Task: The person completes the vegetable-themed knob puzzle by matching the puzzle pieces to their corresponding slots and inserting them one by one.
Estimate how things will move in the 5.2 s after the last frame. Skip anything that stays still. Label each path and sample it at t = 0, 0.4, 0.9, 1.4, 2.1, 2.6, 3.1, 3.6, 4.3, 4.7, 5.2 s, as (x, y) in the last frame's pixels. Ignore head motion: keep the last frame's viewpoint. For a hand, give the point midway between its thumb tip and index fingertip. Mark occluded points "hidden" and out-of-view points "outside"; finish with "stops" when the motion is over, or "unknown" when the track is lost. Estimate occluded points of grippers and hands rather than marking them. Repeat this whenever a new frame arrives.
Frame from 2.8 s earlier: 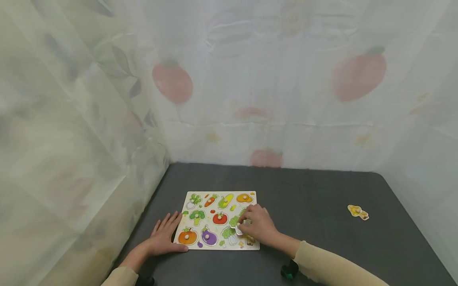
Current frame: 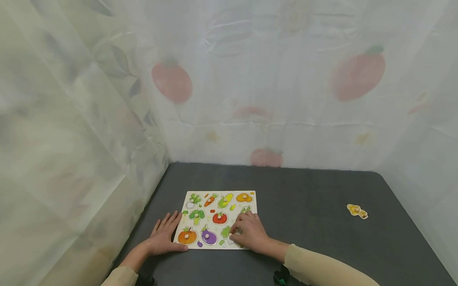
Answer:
right hand: (226, 238) (228, 235) (268, 201) (320, 193) (352, 208) (353, 211) stops

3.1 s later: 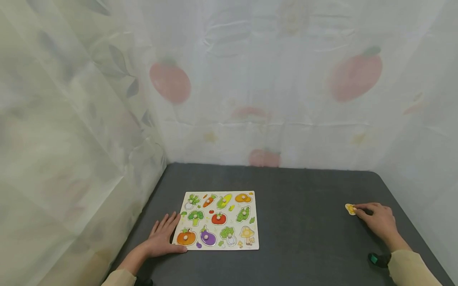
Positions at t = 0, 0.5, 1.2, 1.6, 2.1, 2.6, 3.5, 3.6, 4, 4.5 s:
yellow mushroom puzzle piece: (354, 211) (352, 211) (352, 210) (352, 211) (352, 211) (352, 211) (319, 206) (313, 206) (289, 212) (265, 224)
right hand: (352, 210) (353, 210) (353, 210) (353, 210) (353, 210) (352, 210) (316, 206) (310, 206) (285, 213) (260, 225)

